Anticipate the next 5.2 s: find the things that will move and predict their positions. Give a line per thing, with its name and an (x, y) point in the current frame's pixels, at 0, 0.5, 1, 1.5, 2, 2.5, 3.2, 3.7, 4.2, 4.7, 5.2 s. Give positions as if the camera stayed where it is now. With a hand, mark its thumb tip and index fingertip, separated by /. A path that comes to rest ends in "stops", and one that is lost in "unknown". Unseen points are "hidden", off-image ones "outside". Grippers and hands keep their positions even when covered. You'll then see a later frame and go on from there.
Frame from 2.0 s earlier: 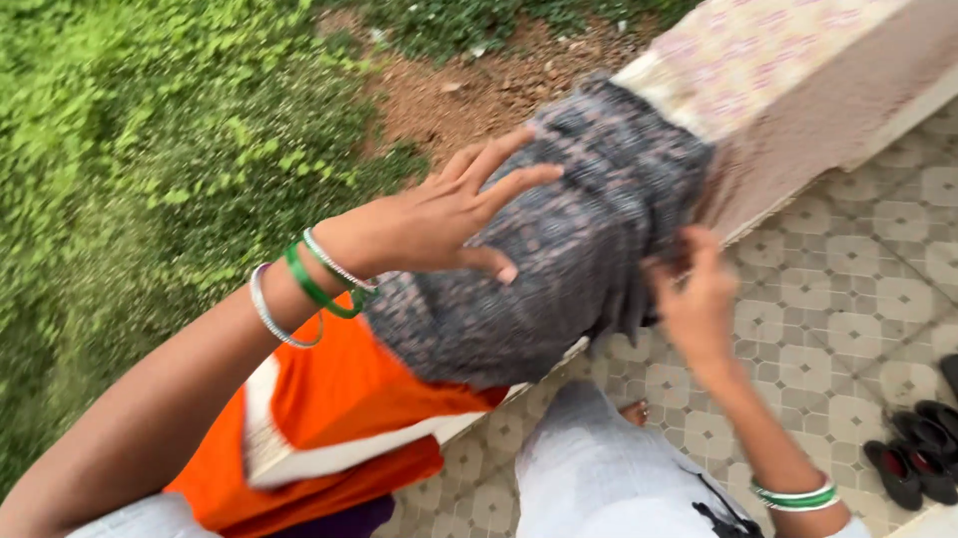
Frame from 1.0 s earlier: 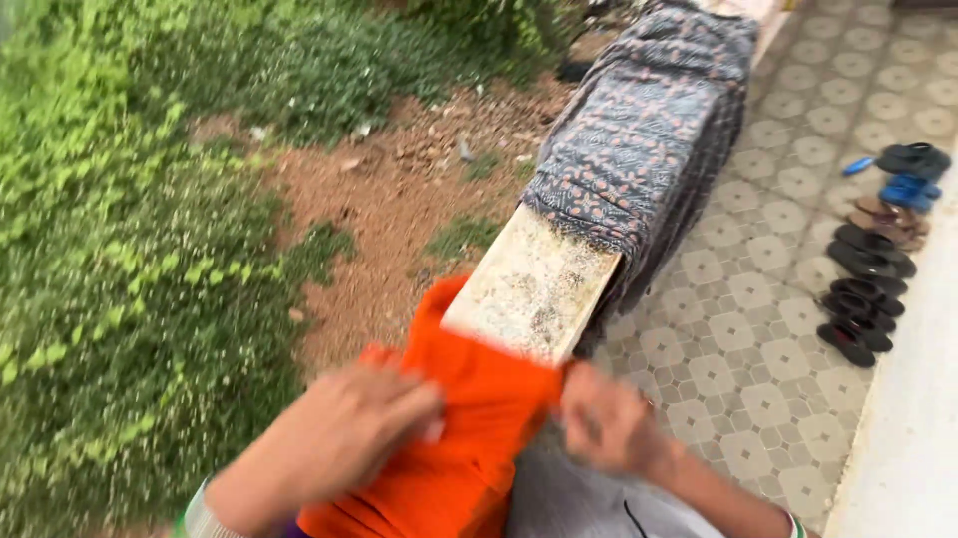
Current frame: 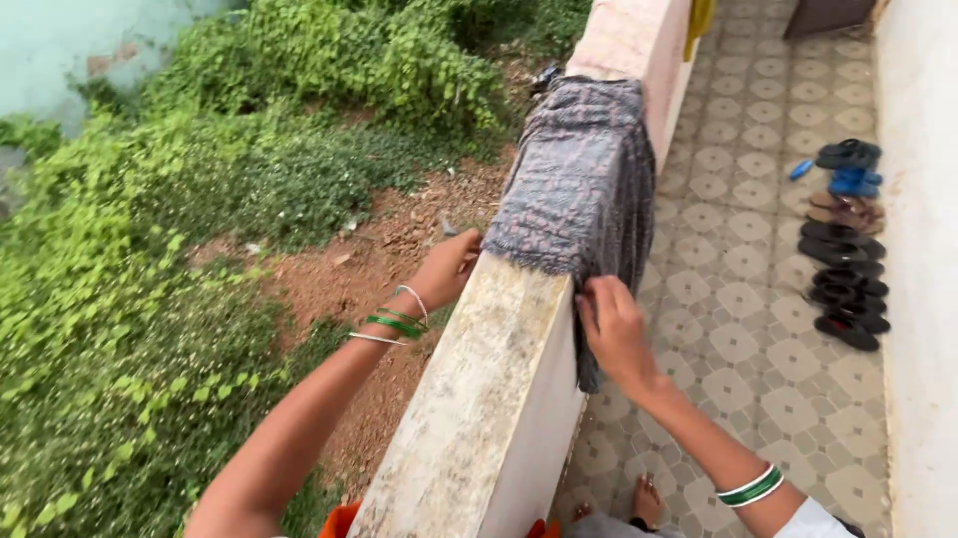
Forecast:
gray patterned garment: (581, 187) (523, 281) (524, 299) (524, 291) (547, 259) (564, 244) (541, 269) (553, 322) (553, 322) (527, 330) (522, 314)
left hand: (477, 256)/(481, 241) (353, 410)/(348, 378) (360, 403)/(362, 390) (464, 283)/(457, 279) (550, 86)/(556, 74) (569, 82)/(560, 81) (584, 164)/(576, 117) (493, 401)/(509, 345) (456, 369)/(450, 359) (360, 513)/(372, 490) (406, 450)/(404, 431)
right hand: (583, 295)/(591, 281) (548, 502)/(566, 498) (587, 530)/(586, 518) (564, 386)/(563, 382) (644, 145)/(637, 138) (660, 111)/(652, 112) (614, 132)/(603, 109) (618, 268)/(626, 255) outside outside outside

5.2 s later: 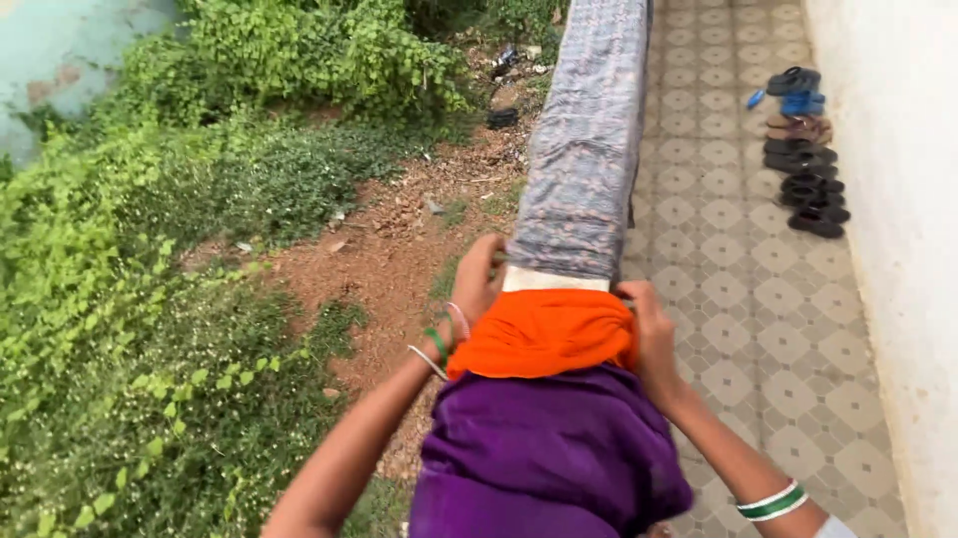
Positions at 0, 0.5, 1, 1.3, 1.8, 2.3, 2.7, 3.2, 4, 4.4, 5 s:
gray patterned garment: (587, 142) (579, 152) (586, 202) (586, 202) (586, 202) (586, 202) (586, 202) (586, 202) (599, 165) (579, 185) (575, 219)
orange leggings: (546, 332) (546, 332) (546, 332) (546, 332) (546, 332) (546, 332) (546, 332) (549, 357) (533, 456) stops
purple garment: (546, 460) (546, 460) (546, 460) outside outside outside outside stops
left hand: (509, 262)/(507, 243) (501, 257)/(495, 246) (443, 385)/(435, 362) (460, 460)/(457, 412) outside outside (440, 428)/(443, 377) (455, 391)/(454, 366) (510, 299)/(511, 275) (486, 291)/(478, 283) (483, 292)/(473, 276)
right hand: (605, 317)/(612, 287) (644, 284)/(650, 278) (623, 447)/(648, 398) (607, 482)/(621, 431) outside outside (640, 455)/(635, 433) (703, 310)/(691, 323) (629, 321)/(631, 295) (650, 319)/(651, 312) (637, 310)/(638, 300)

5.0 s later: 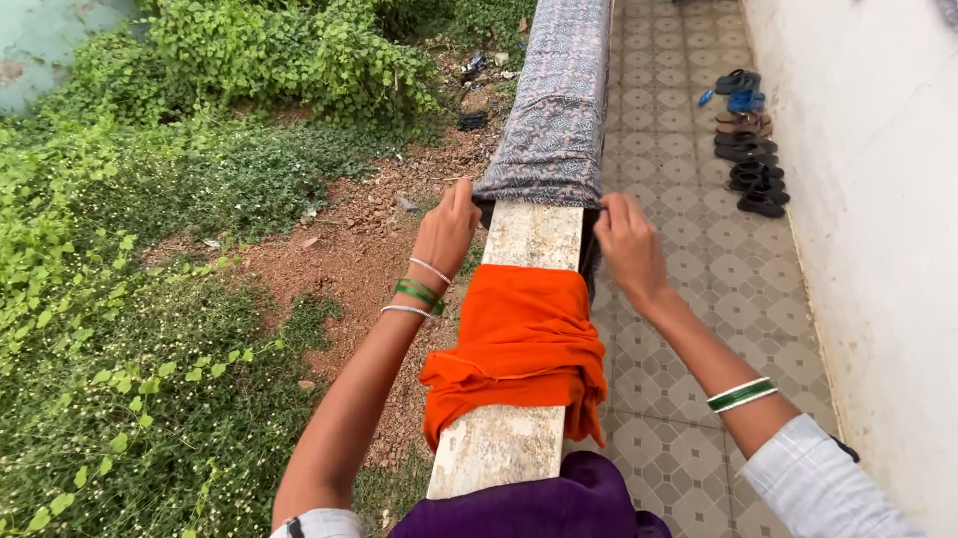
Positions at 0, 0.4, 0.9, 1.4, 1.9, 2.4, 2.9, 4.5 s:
orange leggings: (519, 344) (519, 344) (519, 344) (519, 344) (519, 347) (547, 301) (721, 342) (450, 352)
left hand: (474, 207)/(465, 191) (481, 222)/(481, 203) (511, 220)/(518, 214) (524, 213)/(522, 202) (438, 423)/(461, 379) (551, 290)/(579, 217) (672, 386)/(700, 281) (141, 406)/(97, 376)
right hand: (607, 213)/(608, 203) (597, 237)/(602, 219) (582, 232)/(573, 220) (597, 284)/(600, 278) (579, 342)/(580, 324) (598, 390)/(591, 285) (860, 292)/(824, 216) (387, 124)/(419, 118)

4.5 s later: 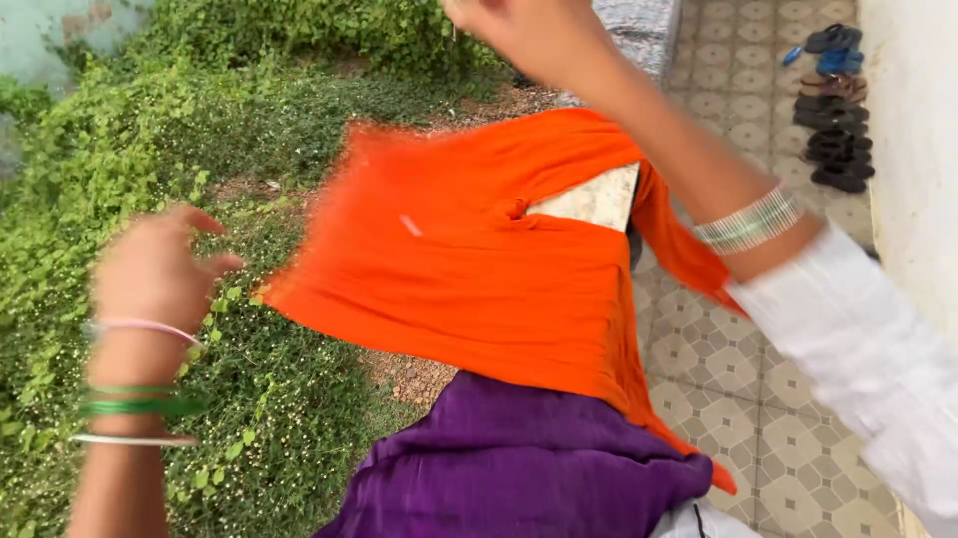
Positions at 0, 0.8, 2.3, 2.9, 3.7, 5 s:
orange leggings: (501, 254) (565, 250) hidden hidden hidden hidden
purple garment: (516, 466) (516, 466) outside outside outside outside
left hand: (240, 263)/(207, 234) (470, 208)/(477, 201) (436, 523)/(439, 471) unknown
right hand: (465, 15)/(495, 14) (658, 237)/(658, 233) outside outside outside outside

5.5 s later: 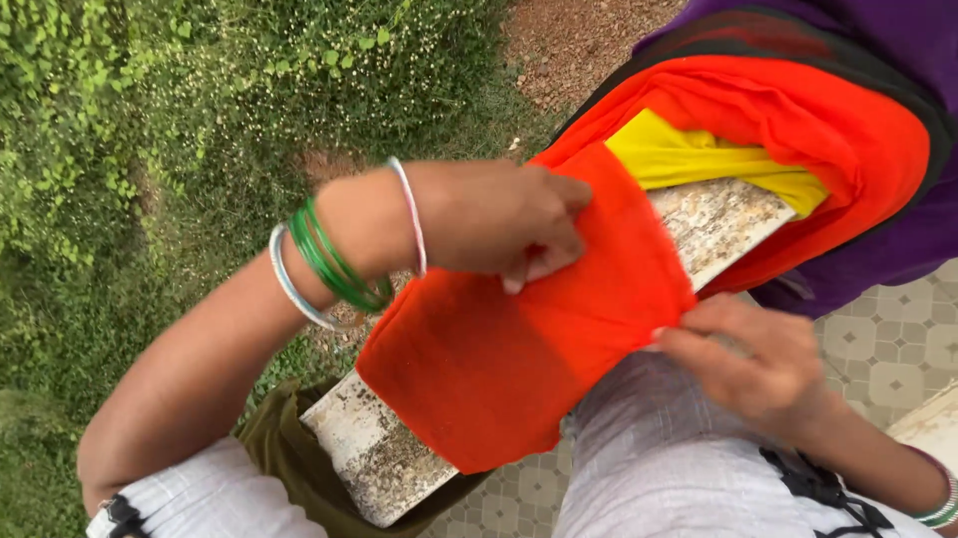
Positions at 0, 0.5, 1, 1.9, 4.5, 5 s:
purple garment: (883, 75) (883, 75) (883, 75) outside hidden hidden
red, black and yellow scarf: (599, 269) (630, 241) (636, 189) (636, 189) hidden hidden
left hand: (524, 276)/(518, 274) (666, 120)/(687, 88) (645, 0)/outside outside unknown
right hand: (661, 351)/(665, 337) (828, 247)/(858, 253) (887, 194)/(957, 157) outside unknown

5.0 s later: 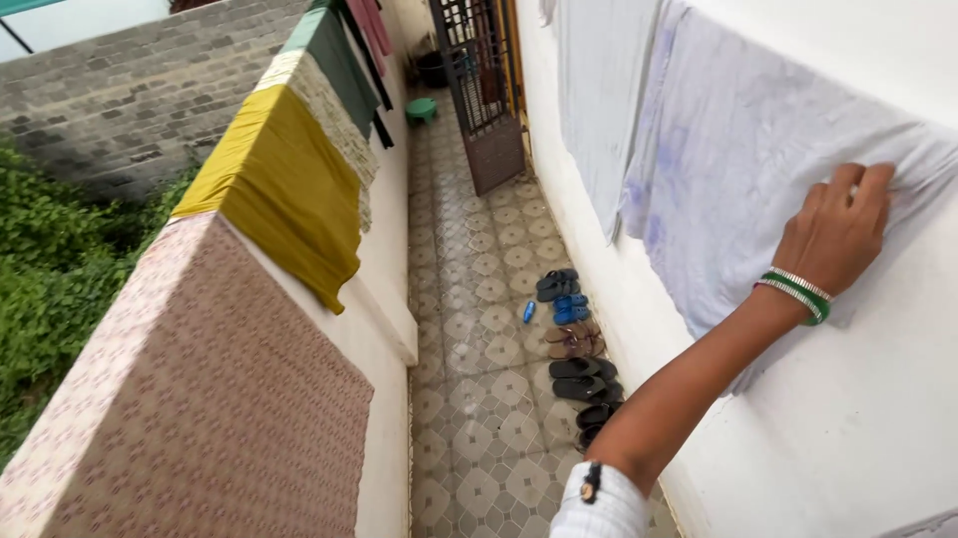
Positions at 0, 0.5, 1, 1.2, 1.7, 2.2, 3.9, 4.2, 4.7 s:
pale lavender garment: (756, 194) (759, 202) (790, 231) (819, 249) (795, 248) (819, 282) (773, 256) stops
left hand: (898, 196)/(885, 179) (872, 170)/(877, 153) outside outside outside (950, 201)/(936, 195) (770, 327)/(777, 295) (631, 356)/(625, 325) (505, 287)/(500, 266)

